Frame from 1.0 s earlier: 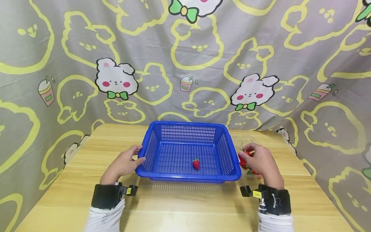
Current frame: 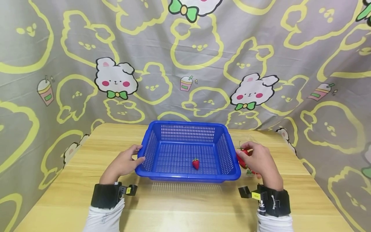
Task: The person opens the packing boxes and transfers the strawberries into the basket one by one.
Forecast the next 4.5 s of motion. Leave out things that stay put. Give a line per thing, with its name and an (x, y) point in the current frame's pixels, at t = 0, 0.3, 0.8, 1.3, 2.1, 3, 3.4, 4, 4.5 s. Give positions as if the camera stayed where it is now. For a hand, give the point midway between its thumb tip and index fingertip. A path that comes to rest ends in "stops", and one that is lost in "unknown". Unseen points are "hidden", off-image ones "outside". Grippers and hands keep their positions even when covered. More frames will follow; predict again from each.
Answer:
large round red strawberry: (243, 154) (241, 154) (238, 155) (234, 155) (229, 155) (225, 156) (217, 163) stops
right hand: (240, 150) (239, 150) (236, 151) (232, 151) (227, 153) (222, 155) (221, 155) (228, 151) (237, 147)

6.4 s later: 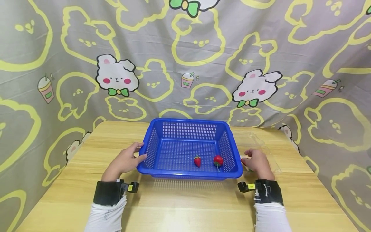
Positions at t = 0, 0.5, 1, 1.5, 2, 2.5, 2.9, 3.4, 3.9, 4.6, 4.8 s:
red strawberry with green leaves: (245, 162) (245, 160) (245, 160) (244, 160) (244, 158) (244, 157) (245, 155) (245, 154) (245, 152) stops

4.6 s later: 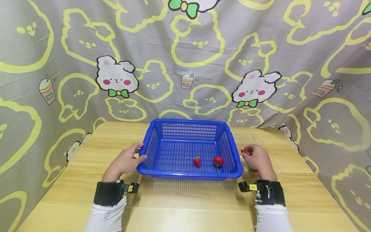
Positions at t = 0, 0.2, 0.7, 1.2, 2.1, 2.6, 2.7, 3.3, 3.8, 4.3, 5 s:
red strawberry with green leaves: (245, 151) (245, 151) (245, 150) (245, 149) (246, 148) (246, 148) (246, 148) (246, 147) (245, 146) (244, 145) (241, 145)
right hand: (245, 153) (245, 152) (245, 151) (245, 150) (247, 149) (246, 149) (246, 148) (246, 148) (245, 147) (245, 146) (241, 145)

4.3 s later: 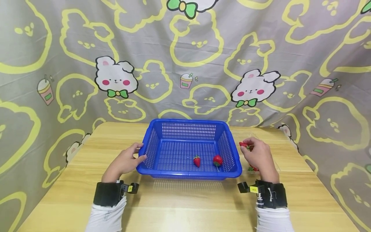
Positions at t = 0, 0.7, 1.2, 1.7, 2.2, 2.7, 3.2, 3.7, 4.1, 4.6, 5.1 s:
red strawberry with green leaves: (243, 144) (240, 144) (238, 145) (233, 146) (229, 147) (226, 150) (224, 150) (198, 168) stops
right hand: (244, 145) (241, 145) (237, 145) (233, 147) (230, 148) (226, 151) (225, 152) (222, 153) (225, 152) (235, 148) (247, 146)

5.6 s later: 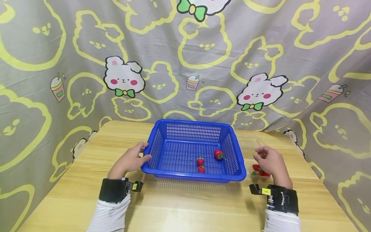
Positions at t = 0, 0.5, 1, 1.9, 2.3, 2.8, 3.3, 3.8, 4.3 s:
small red strawberry: (256, 168) (256, 168) (255, 168) (252, 168) (253, 166) (253, 162) (254, 161) (253, 159) (254, 158)
right hand: (256, 155) (262, 162) (258, 167) (256, 170) (255, 168) (254, 167) (254, 166) (253, 162) (253, 160)

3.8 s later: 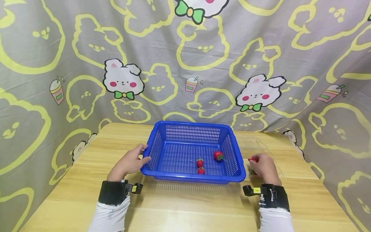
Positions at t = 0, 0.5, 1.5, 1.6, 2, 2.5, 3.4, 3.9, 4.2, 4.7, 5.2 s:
small red strawberry: (253, 160) (253, 158) (252, 157) (252, 157) (251, 157) (251, 156) (251, 154) (251, 153) stops
right hand: (253, 162) (253, 161) (252, 159) (252, 159) (252, 159) (251, 158) (251, 156) (251, 155) stops

